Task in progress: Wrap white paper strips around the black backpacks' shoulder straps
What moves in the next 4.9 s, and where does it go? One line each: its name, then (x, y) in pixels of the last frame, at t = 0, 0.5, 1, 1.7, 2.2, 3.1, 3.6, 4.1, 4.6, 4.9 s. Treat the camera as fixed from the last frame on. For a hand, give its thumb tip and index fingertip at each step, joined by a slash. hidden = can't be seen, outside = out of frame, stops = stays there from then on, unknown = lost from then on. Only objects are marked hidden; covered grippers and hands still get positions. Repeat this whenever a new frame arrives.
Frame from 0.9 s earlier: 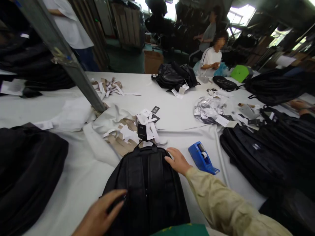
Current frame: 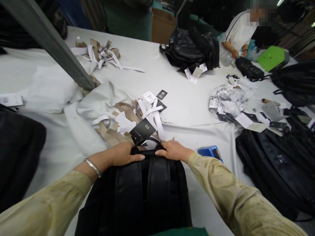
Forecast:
black backpack: (140, 200) (139, 204) (142, 201) (142, 196) (142, 196) (142, 196) (143, 197) (132, 207) (132, 211) (131, 213)
right hand: (155, 154)/(160, 152) (153, 161)/(156, 158) (165, 152)/(169, 155) (148, 172)/(150, 153) (147, 224)/(147, 187) outside/(149, 234) outside outside outside outside

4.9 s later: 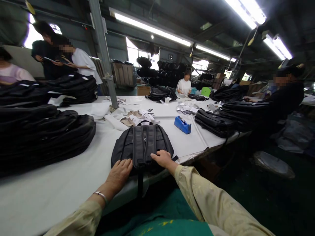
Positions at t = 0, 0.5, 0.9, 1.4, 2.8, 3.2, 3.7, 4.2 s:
black backpack: (142, 148) (123, 157) (120, 161) (128, 158) (125, 164) (120, 160) (124, 164) (127, 163)
left hand: (127, 169)/(134, 163) (102, 186)/(114, 178) (130, 144)/(133, 148) (136, 117)/(140, 118) unknown
right hand: (151, 155)/(157, 159) (143, 156)/(145, 159) (140, 134)/(143, 137) (142, 135)/(143, 138) (141, 149)/(141, 148) (140, 147)/(138, 140) (142, 152)/(137, 152) (139, 164)/(127, 164)

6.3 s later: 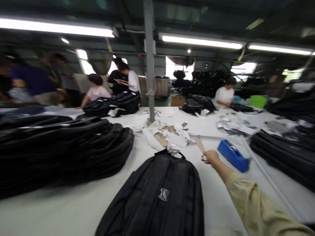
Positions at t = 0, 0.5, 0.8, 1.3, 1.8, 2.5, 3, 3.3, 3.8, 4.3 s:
black backpack: hidden hidden hidden (157, 228) (156, 223) (161, 227) (164, 231) (160, 229) (153, 227) (151, 221)
white and tan paper strip: (201, 147) (213, 180) (206, 183) (211, 203) outside outside outside outside outside (164, 235)
white and tan paper strip: (200, 144) (233, 198) (229, 211) stops
right hand: (204, 157)/(203, 157) (215, 180)/(212, 176) (208, 187)/(209, 182) (211, 201)/(213, 202) outside/(174, 234) outside outside outside (170, 233)/(167, 225) (165, 235)/(162, 233)

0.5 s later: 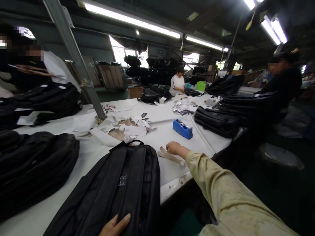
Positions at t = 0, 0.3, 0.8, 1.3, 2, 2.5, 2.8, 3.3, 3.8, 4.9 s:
black backpack: hidden hidden (110, 210) (111, 207) (118, 208) (119, 209) (115, 210) (106, 212) (106, 209) (108, 210)
white and tan paper strip: (167, 153) (164, 157) (160, 168) (159, 216) (146, 206) (153, 206) (149, 206) (129, 211) (122, 212) (129, 210)
white and tan paper strip: (172, 158) (170, 167) stops
right hand: (168, 153)/(167, 151) (165, 160)/(166, 156) (160, 167)/(163, 167) (131, 207)/(132, 206) (136, 207)/(140, 205) (150, 201)/(157, 200) (157, 203)/(153, 199) (126, 207)/(123, 203) (121, 211)/(118, 211) (123, 209)/(118, 211)

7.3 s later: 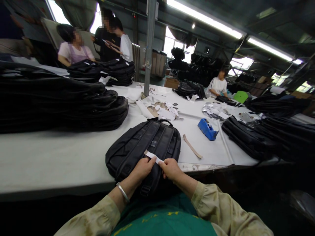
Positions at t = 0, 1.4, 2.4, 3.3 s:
black backpack: (143, 154) (145, 153) (151, 154) (150, 153)
white and tan paper strip: (154, 157) (152, 157) (155, 164) (156, 163)
left hand: (156, 157)/(155, 166) (154, 160)/(154, 164) (154, 162)/(151, 168) (154, 161)/(149, 168)
right hand: (159, 163)/(162, 169) (153, 161)/(151, 162) (159, 170)/(155, 164) (157, 163)/(163, 170)

